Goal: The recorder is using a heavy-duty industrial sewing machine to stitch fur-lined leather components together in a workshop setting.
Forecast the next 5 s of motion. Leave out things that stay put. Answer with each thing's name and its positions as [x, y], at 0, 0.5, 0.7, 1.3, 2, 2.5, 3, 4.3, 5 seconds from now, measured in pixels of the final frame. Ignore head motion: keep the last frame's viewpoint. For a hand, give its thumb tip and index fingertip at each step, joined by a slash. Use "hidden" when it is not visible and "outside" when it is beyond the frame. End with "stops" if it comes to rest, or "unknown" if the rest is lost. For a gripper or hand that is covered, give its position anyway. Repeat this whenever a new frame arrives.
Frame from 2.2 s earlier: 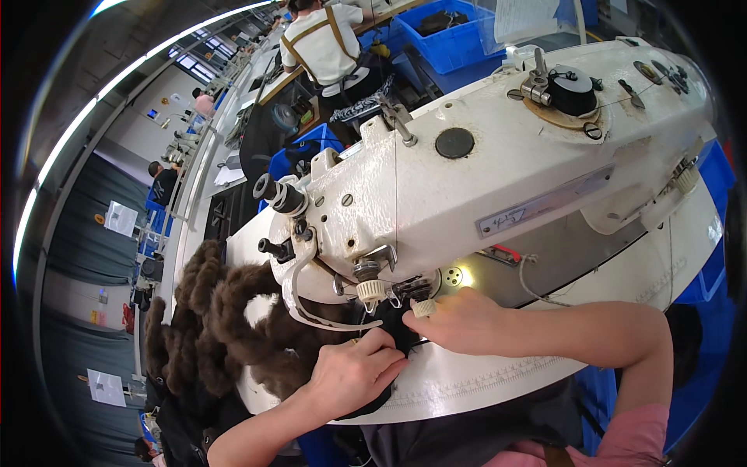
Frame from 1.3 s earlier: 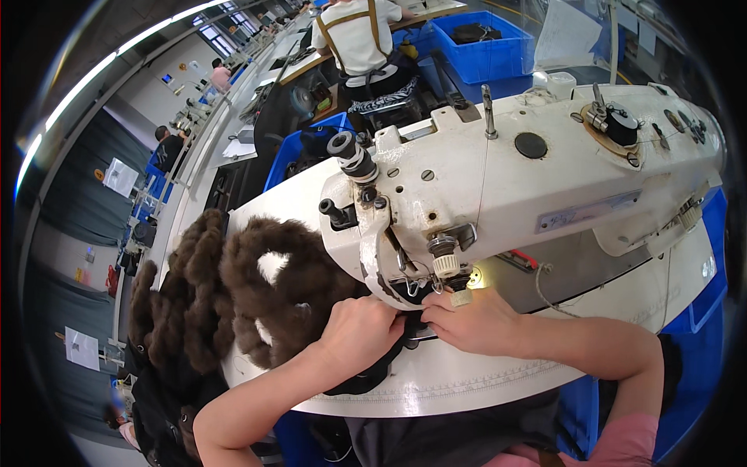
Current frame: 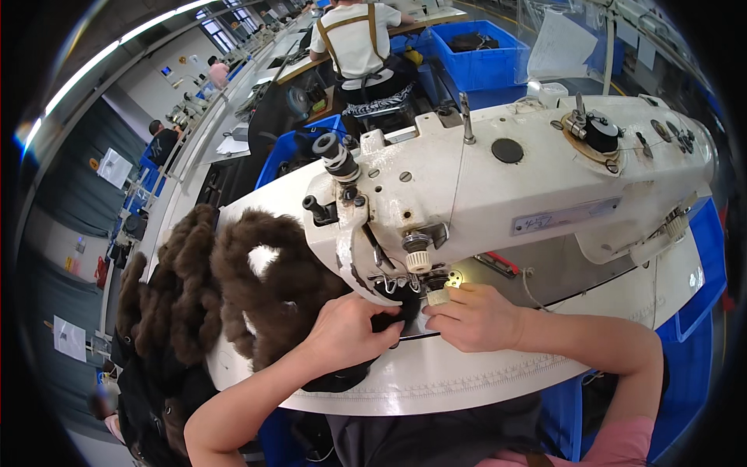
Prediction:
black leather piece with brown fur trim: [299, 301] [291, 306] [287, 304] [287, 304] [297, 302] [312, 300] [312, 291] [293, 322] [296, 298]
left hand: [394, 328]/[395, 314] [394, 321]/[379, 319] [387, 314]/[375, 312] [387, 317]/[388, 311] [412, 334]/[411, 315] [426, 347]/[424, 319] [424, 334]/[426, 313] [392, 359]/[375, 352] [386, 347]/[384, 334]
right hand: [446, 327]/[438, 323] [439, 330]/[420, 314] [433, 329]/[415, 313] [428, 331]/[406, 310] [433, 359]/[426, 339] [457, 322]/[456, 317] [459, 315]/[461, 310] [420, 313]/[419, 306] [406, 322]/[403, 311]

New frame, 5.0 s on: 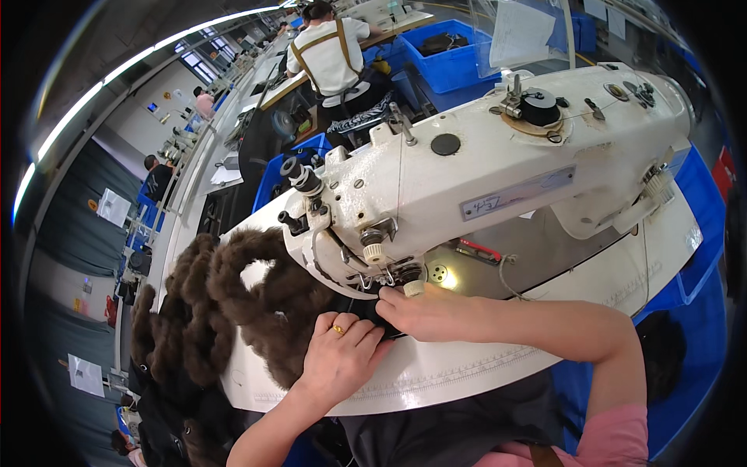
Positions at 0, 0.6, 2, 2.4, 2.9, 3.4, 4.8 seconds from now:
black leather piece with brown fur trim: [296, 308] [295, 301] [300, 342] [324, 328] [328, 328] [319, 357] [310, 363]
left hand: [386, 346]/[381, 333] [387, 350]/[377, 335] [380, 334]/[383, 319] [392, 318]/[398, 307] [399, 310]/[407, 297] [383, 334]/[393, 318] [383, 333]/[373, 330]
right hand: [402, 321]/[398, 311] [406, 318]/[400, 306] [407, 340]/[401, 330] [417, 338]/[406, 328] [425, 327]/[419, 326] [432, 356]/[418, 348] [422, 365]/[406, 344]

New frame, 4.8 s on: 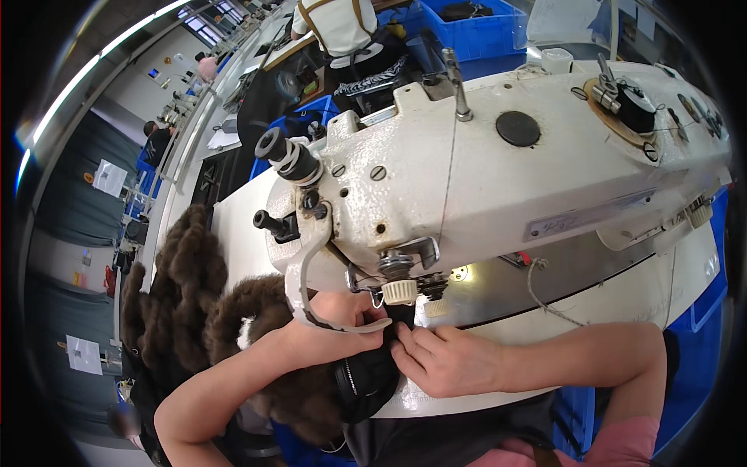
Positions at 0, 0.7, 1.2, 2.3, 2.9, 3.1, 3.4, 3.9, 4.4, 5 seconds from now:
black leather piece with brown fur trim: [303, 360] [288, 328] [285, 307] [282, 305] [290, 300] [292, 314] [286, 316] [289, 319] [299, 349] [297, 349]
left hand: [385, 329]/[374, 323] [377, 321]/[369, 322] [377, 316]/[368, 305] [381, 343]/[389, 338] [393, 338]/[383, 317] [378, 351]/[368, 333] [381, 359]/[377, 341] [384, 336]/[377, 325] [385, 330]/[376, 321] [375, 328]/[371, 319]
right hand: [426, 366]/[410, 343] [402, 372]/[381, 332] [418, 350]/[399, 323] [412, 321]/[405, 309] [412, 321]/[408, 312] [415, 312]/[414, 301] [419, 320]/[414, 312] [409, 324]/[408, 314] [407, 317]/[420, 309] [404, 346]/[417, 337]

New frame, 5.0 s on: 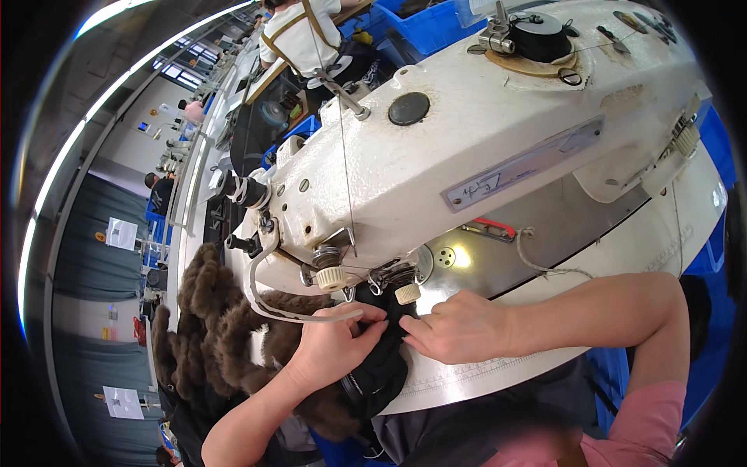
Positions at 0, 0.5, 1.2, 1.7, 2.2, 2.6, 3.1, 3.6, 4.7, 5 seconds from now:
black leather piece with brown fur trim: [313, 357] [311, 351] [307, 344] [303, 341] [298, 328] [293, 289] [300, 293] [330, 358] [330, 369] [322, 370]
left hand: [382, 327]/[378, 319] [384, 335]/[383, 328] [386, 330]/[385, 326] [391, 332]/[389, 327] [397, 349]/[391, 323] [380, 332]/[385, 328] [400, 343]/[402, 335] [406, 345]/[414, 319] [401, 351]/[410, 331] [406, 334]/[395, 321]
right hand: [415, 341]/[426, 329] [416, 328]/[433, 320] [430, 339]/[413, 318] [424, 315]/[415, 308] [415, 317]/[413, 306] [419, 307]/[415, 302] [419, 317]/[420, 307] [462, 326]/[445, 317] [465, 344]/[438, 332] [453, 346]/[425, 329]

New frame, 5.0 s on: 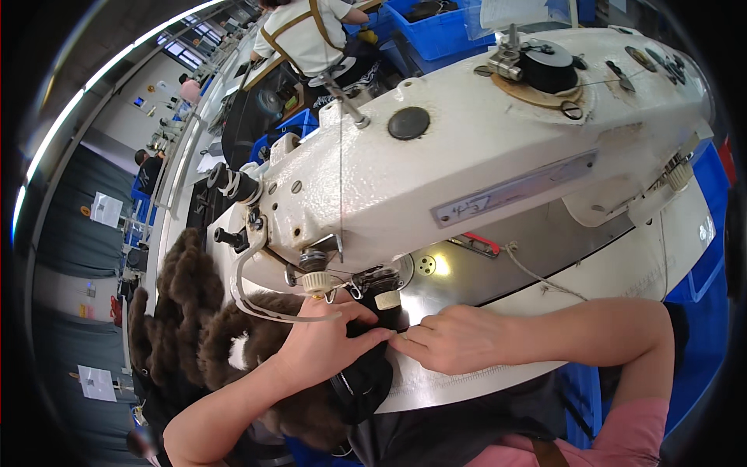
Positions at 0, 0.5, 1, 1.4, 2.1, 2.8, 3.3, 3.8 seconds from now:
black leather piece with brown fur trim: [296, 367] [290, 359] [285, 347] [278, 334] [272, 325] [294, 343] stops
left hand: [382, 337]/[371, 324] [367, 328]/[355, 326] [372, 326]/[368, 323] [370, 322]/[371, 318] [380, 332]/[378, 327] [394, 352]/[385, 322] [398, 352]/[392, 323] [399, 359]/[396, 334]
right hand: [427, 352]/[400, 334] [414, 342]/[385, 318] [411, 337]/[394, 320] [397, 339]/[394, 328] [400, 319]/[397, 311] [447, 337]/[420, 322] [438, 308]/[422, 294] [435, 316]/[418, 305]

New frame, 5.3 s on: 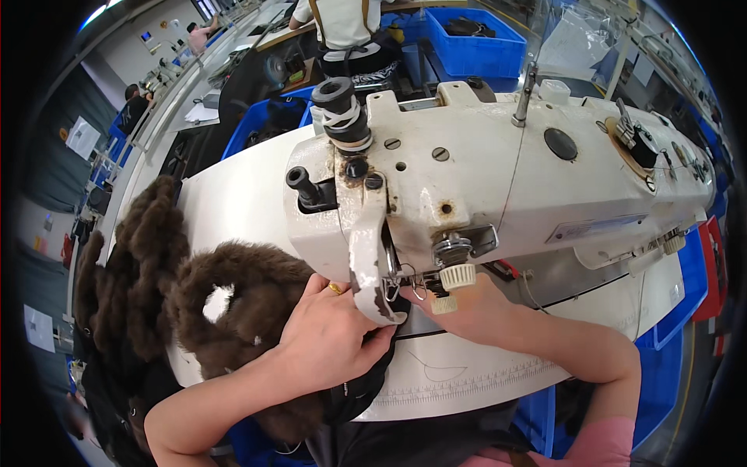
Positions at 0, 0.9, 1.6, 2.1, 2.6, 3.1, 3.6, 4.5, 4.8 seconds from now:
black leather piece with brown fur trim: [275, 334] [273, 333] [273, 334] [272, 334] [281, 334] [282, 346] [287, 344] [289, 357] [299, 383]
left hand: [388, 333]/[386, 326] [386, 342]/[384, 336] [385, 342]/[385, 336] [386, 341]/[386, 335] [389, 336]/[384, 333] [390, 347]/[390, 315] [402, 342]/[395, 315] [374, 315]/[372, 300] [351, 331]/[355, 322]
right hand: [435, 308]/[434, 302] [426, 311]/[421, 305] [427, 313]/[413, 301] [430, 316]/[418, 306] [427, 327]/[406, 312] [434, 331]/[418, 323] [437, 330]/[420, 320] [424, 332]/[407, 311] [417, 363]/[396, 326]

